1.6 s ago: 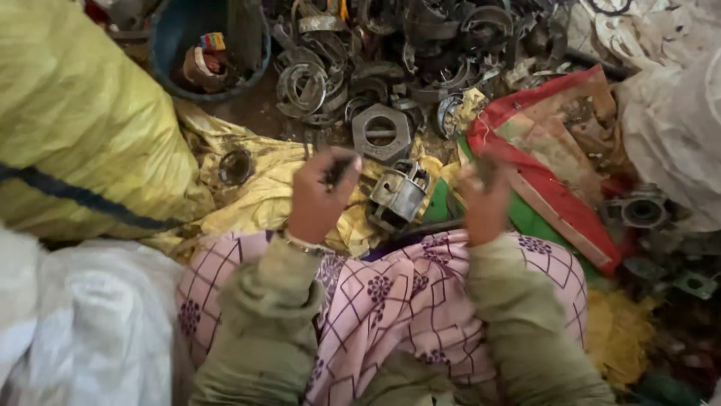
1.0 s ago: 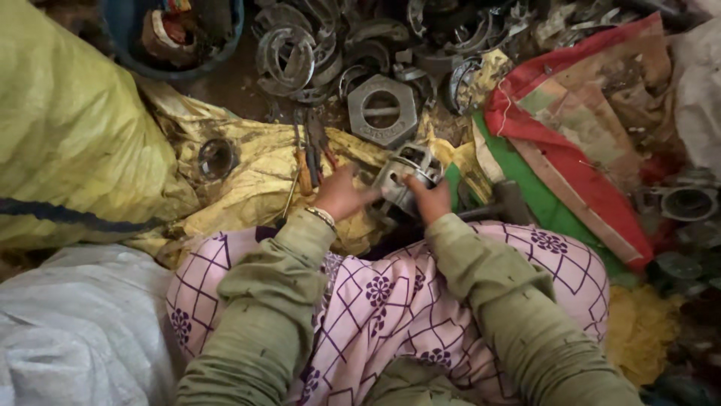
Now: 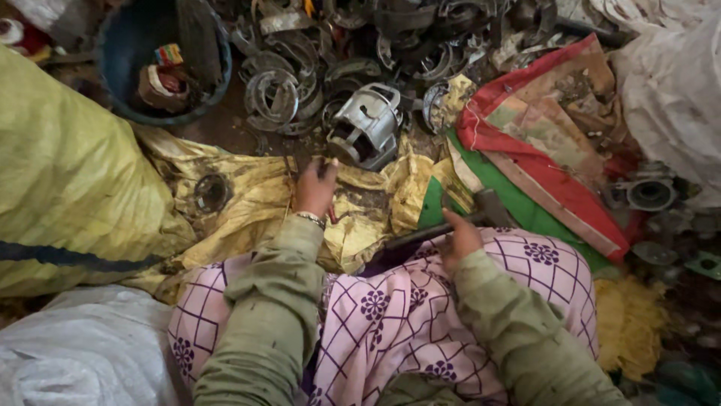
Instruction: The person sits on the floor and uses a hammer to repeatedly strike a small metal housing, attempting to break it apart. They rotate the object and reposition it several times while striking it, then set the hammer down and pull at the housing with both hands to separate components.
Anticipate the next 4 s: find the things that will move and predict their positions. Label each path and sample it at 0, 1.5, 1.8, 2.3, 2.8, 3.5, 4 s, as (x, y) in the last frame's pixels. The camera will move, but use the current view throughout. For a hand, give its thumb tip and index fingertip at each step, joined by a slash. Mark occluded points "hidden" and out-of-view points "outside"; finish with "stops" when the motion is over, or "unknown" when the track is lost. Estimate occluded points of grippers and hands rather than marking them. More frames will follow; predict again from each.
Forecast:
silver metal motor housing: (365, 124) (365, 124) (365, 124) (365, 124) (372, 139) (369, 128) (364, 138)
hammer: (460, 223) (486, 207) (510, 142) (395, 126) (469, 141) (405, 153) (462, 203)
left hand: (340, 164)/(329, 161) (339, 152)/(345, 158) (316, 140)/(322, 145) (287, 130)/(307, 134) (361, 165)/(351, 168) (373, 195)/(367, 184) (372, 179)/(338, 164)
right hand: (442, 207)/(442, 206) (486, 178)/(491, 185) (484, 186)/(493, 171) (411, 165)/(422, 139) (465, 174)/(467, 172) (410, 188)/(424, 187) (450, 192)/(453, 201)

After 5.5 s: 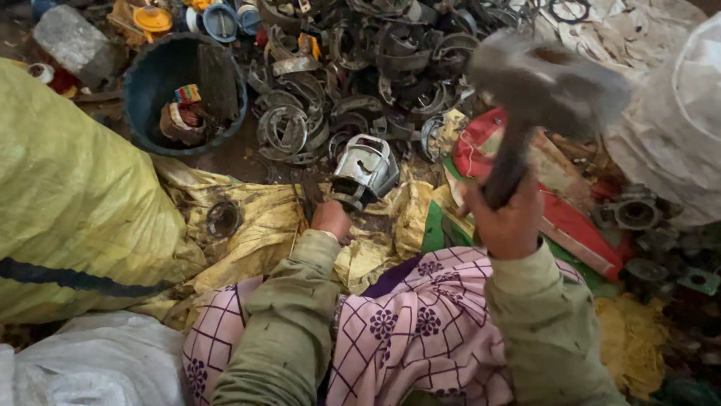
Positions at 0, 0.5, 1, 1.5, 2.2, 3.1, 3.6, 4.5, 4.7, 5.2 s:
hammer: (520, 130) (440, 196) (457, 229) (448, 230) (450, 228) (431, 241) (439, 237) stops
left hand: (347, 216)/(348, 227) (348, 213)/(342, 213) (344, 211)/(336, 215) (335, 220)/(328, 223) (341, 220)/(335, 223) (343, 216)/(341, 223) (339, 204)/(332, 203) (348, 200)/(344, 207) (340, 200)/(327, 198) (339, 185)/(334, 184)
right hand: (462, 189)/(487, 173) (427, 232)/(435, 229) (438, 215)/(444, 220) (413, 233)/(427, 235) (390, 230)/(387, 205) (458, 206)/(457, 203) (425, 227)/(424, 226) (423, 219)/(422, 227) (422, 219)/(424, 227) (420, 226)/(420, 228)

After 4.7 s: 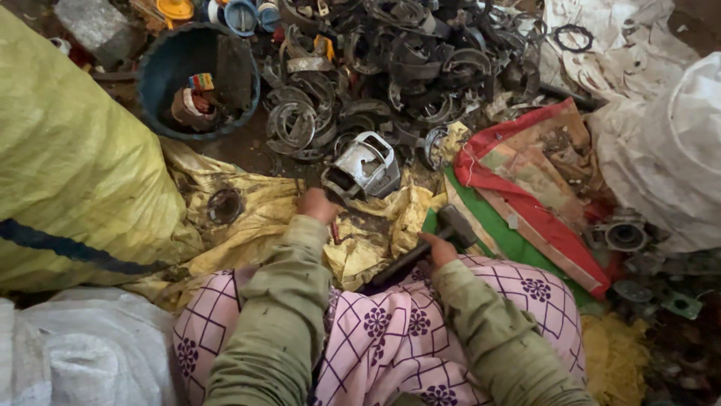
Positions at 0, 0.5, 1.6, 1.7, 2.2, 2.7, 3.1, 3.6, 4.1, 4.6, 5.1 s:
silver metal motor housing: (359, 165) (357, 165) (367, 175) (368, 176) (374, 175) (377, 177) (374, 176) (379, 176) (368, 166) (370, 168) (364, 163)
hammer: (430, 242) (429, 243) (429, 241) (432, 238) (450, 234) (490, 180) (411, 203) (623, 231) (438, 194) (590, 158) (456, 187)
left hand: (339, 200)/(327, 198) (341, 185)/(335, 185) (352, 213)/(326, 178) (353, 212)/(326, 173) (358, 210)/(333, 177) (357, 212)/(332, 179) (358, 207)/(336, 178) (366, 210)/(344, 186) (368, 200)/(332, 178) (370, 200)/(333, 173) (372, 198)/(330, 171)
right hand: (419, 226)/(419, 234) (416, 232)/(415, 235) (409, 230)/(409, 237) (412, 228)/(412, 238) (432, 221)/(432, 229) (440, 214)/(454, 199) (405, 237)/(419, 231) (579, 249)/(531, 212) (439, 209)/(435, 233) (514, 182)/(486, 163) (456, 195)/(445, 218)

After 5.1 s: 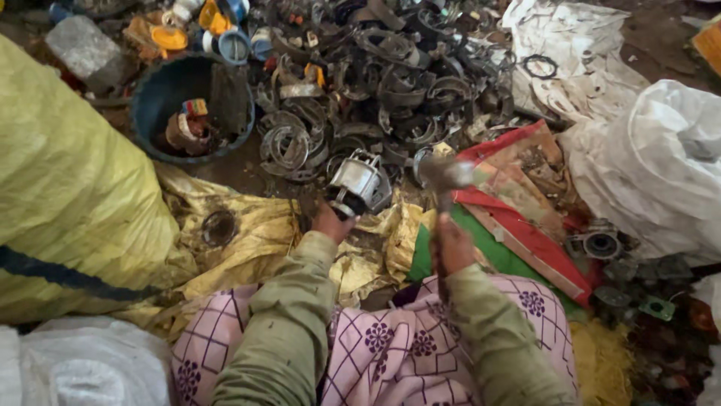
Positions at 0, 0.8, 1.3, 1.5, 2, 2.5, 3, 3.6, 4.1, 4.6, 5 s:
hammer: (444, 203) (385, 203) (466, 250) (463, 254) (460, 254) (460, 252) (461, 252) (460, 253) (463, 253) (465, 251) (469, 251)
left hand: (362, 216)/(320, 191) (368, 216)/(338, 192) (363, 215)/(318, 197) (358, 217)/(323, 201) (336, 222)/(318, 186) (324, 235)/(310, 191) (336, 233)/(319, 196) (350, 229)/(307, 191) (346, 224)/(315, 192) (344, 211)/(313, 189) (350, 214)/(316, 190)
right hand: (444, 211)/(434, 233) (383, 216)/(399, 228) (457, 221)/(466, 239) (456, 227)/(464, 237) (453, 229)/(461, 239) (452, 227)/(459, 238) (452, 228)/(459, 237) (453, 229)/(461, 239) (455, 227)/(463, 237) (457, 228)/(466, 236) (461, 227)/(471, 237)

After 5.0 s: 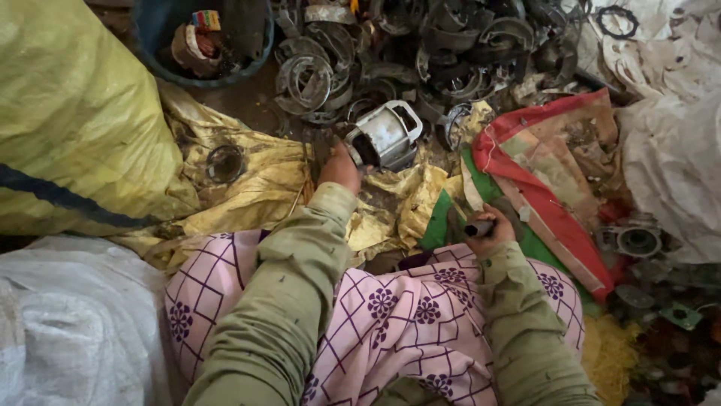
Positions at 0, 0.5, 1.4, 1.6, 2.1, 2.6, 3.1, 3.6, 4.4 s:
hammer: (487, 224) (499, 174) (471, 178) (589, 159) (417, 142) (544, 145) (419, 160) (549, 152) (438, 175)
left hand: (366, 167)/(333, 136) (366, 164)/(346, 139) (377, 160)/(350, 131) (379, 147)/(339, 120) (321, 119)/(320, 117) (339, 122)/(341, 119) (341, 129)/(333, 120) (345, 129)/(337, 118) (352, 131)/(345, 117)
right hand: (484, 198)/(492, 210) (471, 212)/(484, 205) (446, 212)/(459, 214) (525, 189)/(533, 192) (425, 174)/(437, 162) (506, 186)/(502, 191) (432, 178)/(438, 196) (537, 192)/(506, 202) (440, 201)/(436, 216)

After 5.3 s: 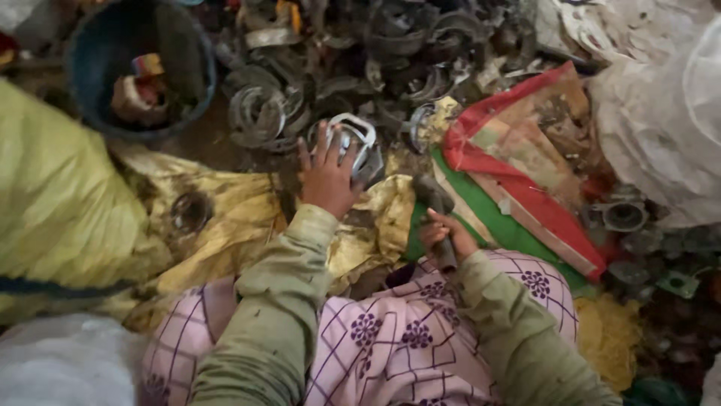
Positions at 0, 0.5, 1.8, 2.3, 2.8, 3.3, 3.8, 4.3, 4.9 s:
hammer: (437, 220) (430, 224) (426, 224) (432, 224) (435, 222) (431, 224) (425, 226) (416, 224) hidden
left hand: (367, 177)/(350, 143) (361, 180)/(344, 150) (399, 195)/(395, 181) (345, 170)/(310, 148) (364, 228)/(363, 229) (361, 228)/(361, 229) (370, 205)/(375, 191) (381, 201)/(379, 201) (453, 198)/(455, 184)
right hand: (430, 212)/(437, 228) (422, 218)/(429, 232) (415, 219)/(417, 228) (423, 218)/(426, 228) (429, 215)/(429, 226) (423, 217)/(420, 227) (414, 220)/(414, 229) (402, 221)/(404, 230) (394, 213)/(387, 218)

